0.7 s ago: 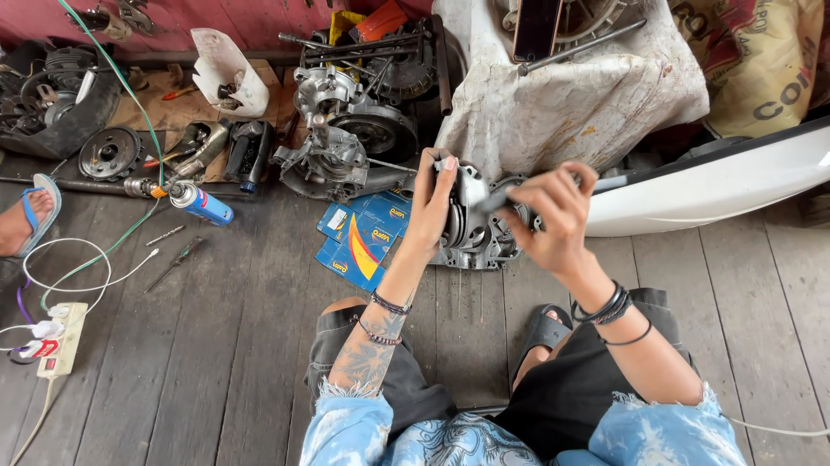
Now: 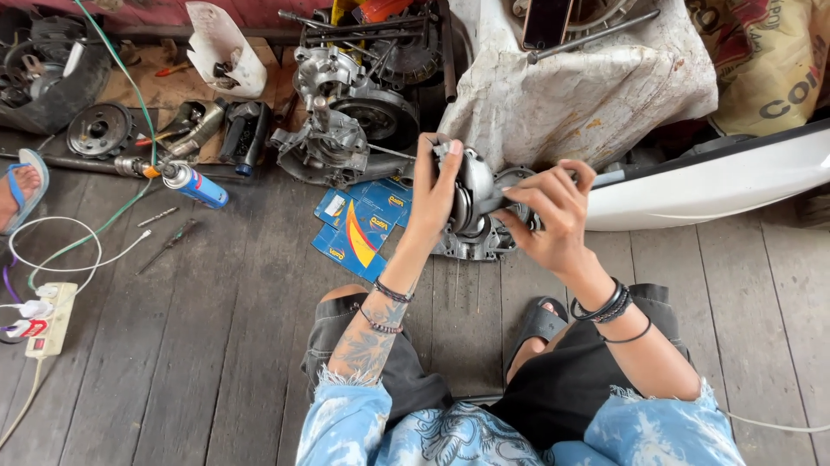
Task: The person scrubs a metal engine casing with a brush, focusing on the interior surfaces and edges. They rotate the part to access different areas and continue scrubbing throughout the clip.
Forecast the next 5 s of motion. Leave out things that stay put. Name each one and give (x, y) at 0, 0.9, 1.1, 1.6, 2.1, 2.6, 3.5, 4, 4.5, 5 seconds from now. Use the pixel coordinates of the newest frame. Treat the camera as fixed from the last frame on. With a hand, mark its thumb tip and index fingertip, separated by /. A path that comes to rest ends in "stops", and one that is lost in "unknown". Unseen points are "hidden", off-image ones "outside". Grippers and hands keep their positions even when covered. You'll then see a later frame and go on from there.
domed silver engine cover: (469, 190) (457, 183) (447, 179) (447, 178) (449, 178) (450, 178) (457, 177) (425, 165) (439, 167) (443, 171)
black-handled brush: (519, 194) (499, 212) (495, 209) (492, 209) (495, 206) (491, 208) (498, 244) (488, 220) (492, 217) (501, 241)
left hand: (455, 143)/(455, 148) (432, 135)/(441, 147) (419, 137)/(429, 138) (425, 141)/(414, 143) (420, 137)/(422, 137) (419, 142)/(418, 141) (434, 153)/(404, 134) (387, 139)/(377, 132) (404, 142)/(382, 121) (412, 149)/(385, 122)
right hand: (489, 211)/(502, 193) (475, 228)/(486, 211) (475, 225)/(485, 209) (472, 226)/(483, 208) (478, 221)/(490, 204) (471, 225)/(481, 210) (487, 204)/(504, 216) (461, 219)/(474, 222) (478, 210)/(490, 214) (472, 215)/(493, 229)

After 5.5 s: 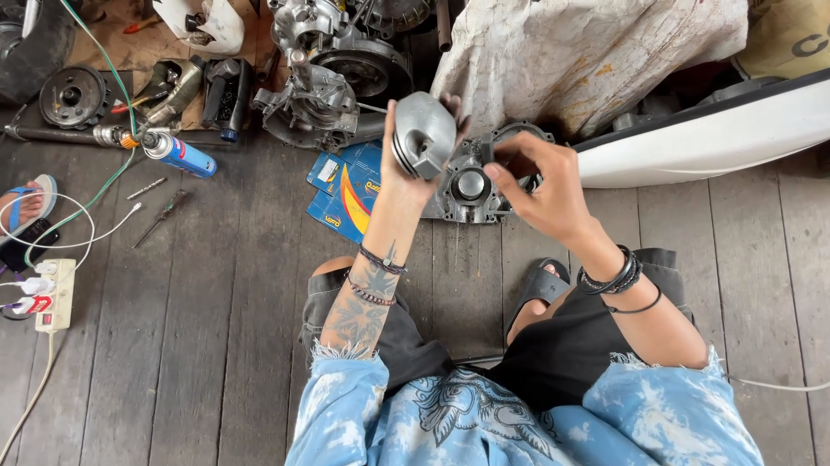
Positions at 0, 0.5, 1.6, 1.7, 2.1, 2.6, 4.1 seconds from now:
domed silver engine cover: (424, 135) (442, 141) (461, 156) (462, 157) (461, 162) (459, 162) (467, 169)
black-handled brush: (503, 166) (498, 168) (529, 145) (528, 150) (534, 137) (549, 137) (538, 135)
left hand: (393, 99)/(435, 96) (411, 105)/(458, 106) (433, 96)/(487, 67) (435, 99)/(480, 70) (453, 101)/(500, 82) (458, 112)/(496, 121) (466, 115)/(496, 125)
right hand: (486, 163)/(488, 158) (478, 169)/(488, 169) (518, 147)/(522, 137) (517, 151)/(520, 144) (518, 141)/(529, 133) (509, 166)/(526, 144) (525, 135)/(533, 130)

